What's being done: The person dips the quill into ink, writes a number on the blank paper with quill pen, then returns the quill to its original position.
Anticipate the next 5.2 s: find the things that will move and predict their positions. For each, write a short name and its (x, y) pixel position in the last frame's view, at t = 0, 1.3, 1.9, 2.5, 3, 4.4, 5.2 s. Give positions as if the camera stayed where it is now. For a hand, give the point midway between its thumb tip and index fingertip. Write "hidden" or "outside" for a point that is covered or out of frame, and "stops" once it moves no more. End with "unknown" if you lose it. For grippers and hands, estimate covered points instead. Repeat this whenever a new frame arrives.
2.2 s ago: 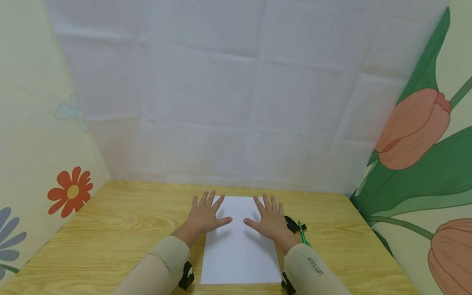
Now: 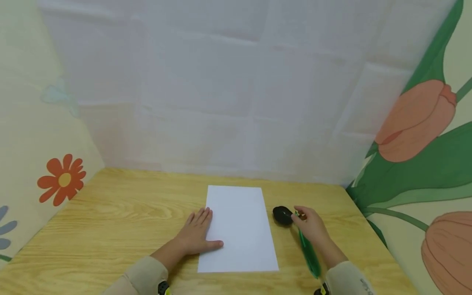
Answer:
green feather quill pen: (305, 244) (309, 241) (309, 241) (301, 233) (295, 231) (310, 208) (323, 209)
right hand: (286, 211) (290, 220) (291, 219) (287, 213) (284, 209) stops

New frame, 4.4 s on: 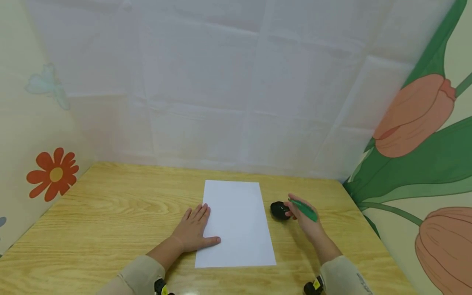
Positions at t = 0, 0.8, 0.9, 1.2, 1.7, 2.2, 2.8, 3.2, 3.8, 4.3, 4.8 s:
green feather quill pen: (303, 209) (315, 211) (316, 211) (317, 208) (315, 208) (311, 206) (305, 204) (309, 205) (291, 203) (278, 199) (271, 198)
right hand: (281, 198) (280, 201) (280, 202) (280, 205) (279, 204) (278, 207) (277, 211) (277, 208) (258, 200) (245, 198) (240, 197)

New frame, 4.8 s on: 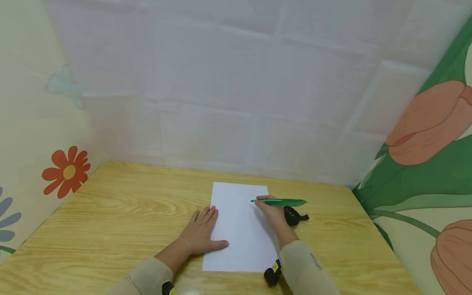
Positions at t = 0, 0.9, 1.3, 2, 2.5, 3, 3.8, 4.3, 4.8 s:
green feather quill pen: (279, 202) (274, 200) (273, 200) (272, 199) (271, 199) (270, 199) (268, 200) stops
right hand: (248, 200) (245, 199) (245, 199) (244, 200) (244, 200) (242, 200) (240, 201) stops

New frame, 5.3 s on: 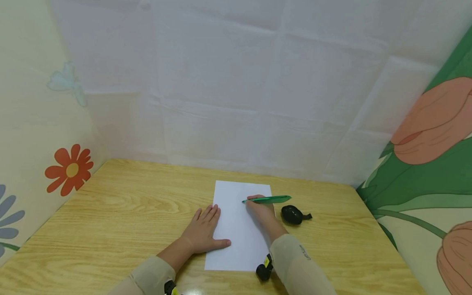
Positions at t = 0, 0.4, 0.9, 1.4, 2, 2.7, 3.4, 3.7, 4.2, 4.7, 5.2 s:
green feather quill pen: (267, 200) (266, 200) (265, 201) (265, 202) (264, 202) (264, 204) (263, 205) (263, 206) (263, 208) stops
right hand: (239, 202) (238, 202) (236, 203) (235, 204) (235, 206) (234, 207) (233, 209) (232, 211) (233, 213) (232, 215) (232, 218)

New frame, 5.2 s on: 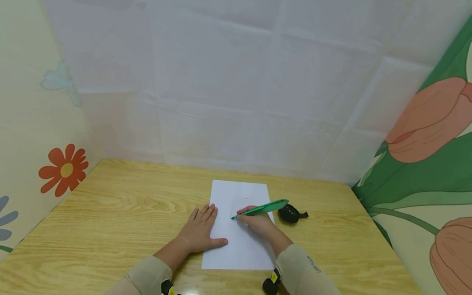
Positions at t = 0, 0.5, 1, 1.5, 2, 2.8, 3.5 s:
green feather quill pen: (260, 210) (260, 211) (261, 213) (262, 214) (263, 216) (265, 220) (267, 222)
right hand: (229, 217) (229, 219) (230, 221) (230, 223) (231, 225) (232, 230) (234, 233)

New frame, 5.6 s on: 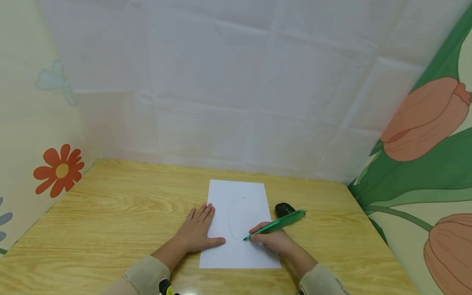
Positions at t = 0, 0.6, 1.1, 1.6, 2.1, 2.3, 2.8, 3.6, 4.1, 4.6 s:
green feather quill pen: (275, 225) (279, 224) (281, 224) (285, 222) (286, 221) (286, 221) (286, 219) (286, 216) (285, 214) (284, 213)
right hand: (242, 236) (246, 236) (249, 235) (251, 232) (252, 230) (252, 230) (252, 227) (253, 224) (253, 221) (251, 219)

